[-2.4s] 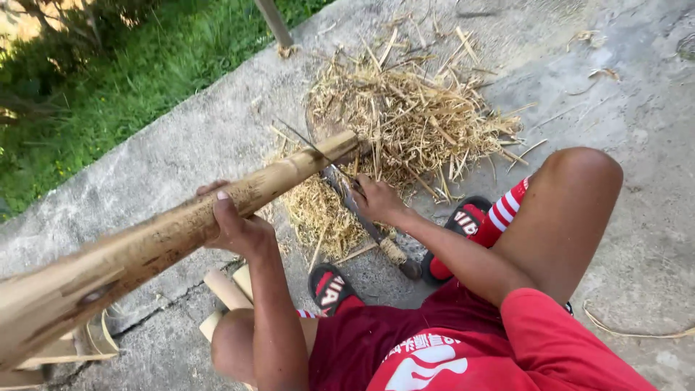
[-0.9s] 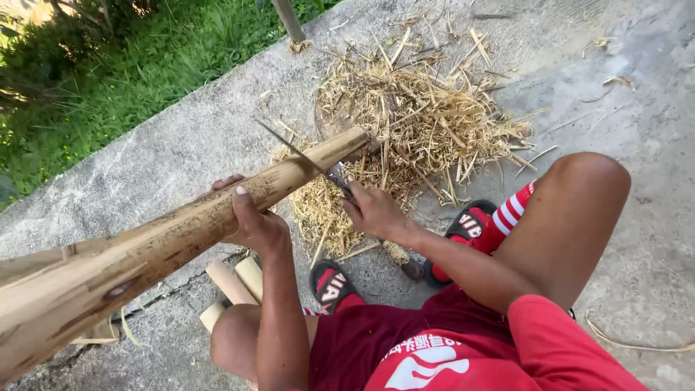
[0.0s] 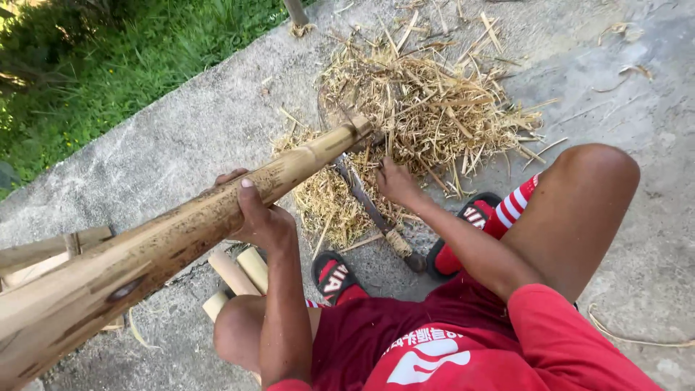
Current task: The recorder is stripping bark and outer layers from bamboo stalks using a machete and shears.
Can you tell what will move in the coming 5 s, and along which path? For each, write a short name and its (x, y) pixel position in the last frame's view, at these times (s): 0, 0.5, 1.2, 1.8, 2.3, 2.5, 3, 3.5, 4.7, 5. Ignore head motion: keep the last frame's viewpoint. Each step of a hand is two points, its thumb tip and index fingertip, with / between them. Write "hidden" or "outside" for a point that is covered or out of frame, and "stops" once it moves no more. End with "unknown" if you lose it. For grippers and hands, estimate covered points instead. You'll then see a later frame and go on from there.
long bamboo pole: (190, 226) (187, 213) (194, 211) (192, 223) (188, 213) (194, 222) (196, 221) (193, 215) (190, 228) (188, 230)
thin dark-bladed machete: (357, 133) (358, 132) (328, 151) (353, 144) (331, 142) (306, 159) (341, 142) (362, 128) (339, 155) (350, 137)
right hand: (379, 171)/(383, 175) (382, 178)/(385, 177) (358, 190)/(364, 189) (372, 175)/(376, 172) (357, 185)/(362, 187) (351, 188)/(354, 186) (360, 177)/(364, 177) (370, 171)/(373, 172) (361, 187)/(365, 191) (365, 174)/(370, 173)

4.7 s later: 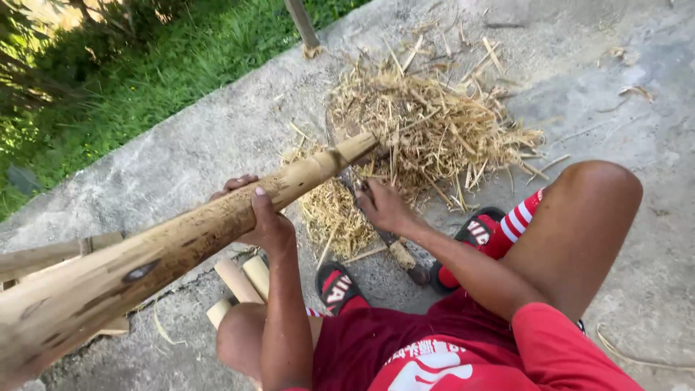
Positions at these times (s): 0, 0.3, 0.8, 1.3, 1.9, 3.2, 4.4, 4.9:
long bamboo pole: (195, 232) (193, 235) (197, 229) (194, 221) (196, 223) (196, 217) (198, 221) (200, 230)
thin dark-bladed machete: (342, 162) (353, 144) (360, 141) (359, 141) (341, 151) (377, 141) (327, 160) (334, 162)
left hand: (260, 191)/(222, 192) (259, 191)/(218, 186) (257, 188)/(215, 186) (256, 187)/(215, 183) (255, 187)/(214, 183) (246, 186)/(204, 180) (242, 190)/(204, 185) (250, 193)/(212, 187)
right hand: (364, 193)/(368, 197) (369, 180)/(373, 179) (371, 176)/(376, 182) (374, 181)/(378, 185) (367, 186)/(372, 183) (394, 182)/(396, 180) (362, 188)/(368, 190) (367, 188)/(371, 185)

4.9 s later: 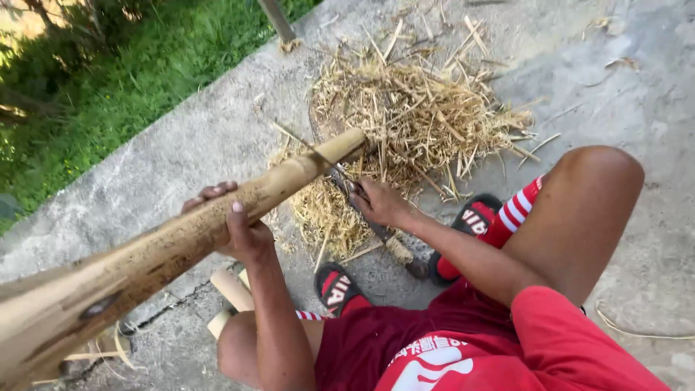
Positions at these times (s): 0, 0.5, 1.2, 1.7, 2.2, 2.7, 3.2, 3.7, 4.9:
long bamboo pole: (187, 239) (183, 232) (184, 226) (185, 228) (184, 227) (180, 228) (181, 224) (181, 223) (176, 220)
thin dark-bladed machete: (324, 161) (337, 160) (315, 163) (320, 159) (352, 142) (356, 141) (343, 153) (322, 157) (364, 133)
left hand: (236, 198)/(197, 194) (239, 195)/(196, 191) (239, 179)/(223, 183) (238, 184)/(220, 186) (234, 184)/(208, 186) (227, 183)/(206, 188) (235, 183)/(209, 183) (234, 182)/(210, 180) (233, 182)/(205, 183)
right hand: (358, 186)/(362, 183) (361, 185)/(366, 183) (352, 200)/(350, 181) (352, 194)/(352, 175) (370, 179)/(370, 174) (377, 175)/(381, 171) (370, 184)/(372, 178) (361, 187)/(362, 179) (380, 178)/(385, 172)

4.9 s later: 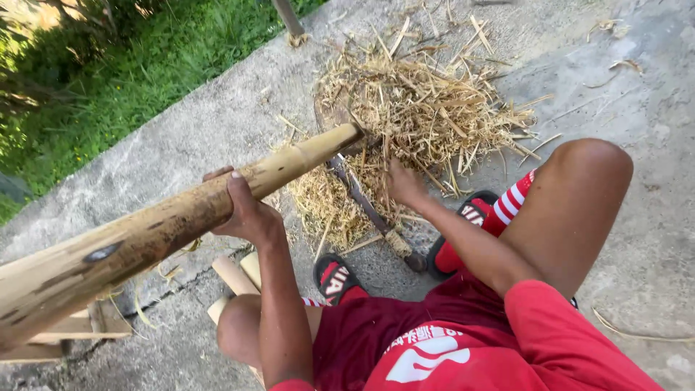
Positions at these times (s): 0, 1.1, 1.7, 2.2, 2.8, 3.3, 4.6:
long bamboo pole: (182, 216) (186, 233) (182, 224) stops
thin dark-bladed machete: (366, 135) (318, 164) (361, 141) (353, 139) (373, 140) (347, 148) (369, 139)
left hand: (237, 180)/(211, 181) (253, 185)/(205, 186) (252, 186)/(201, 186) (247, 185)/(195, 187) stops
right hand: (382, 179)/(387, 173) (352, 200)/(352, 187) (375, 177)/(379, 179) (371, 181)/(374, 181) (390, 175)/(392, 171) (368, 183)/(370, 180) (385, 183)/(387, 180)

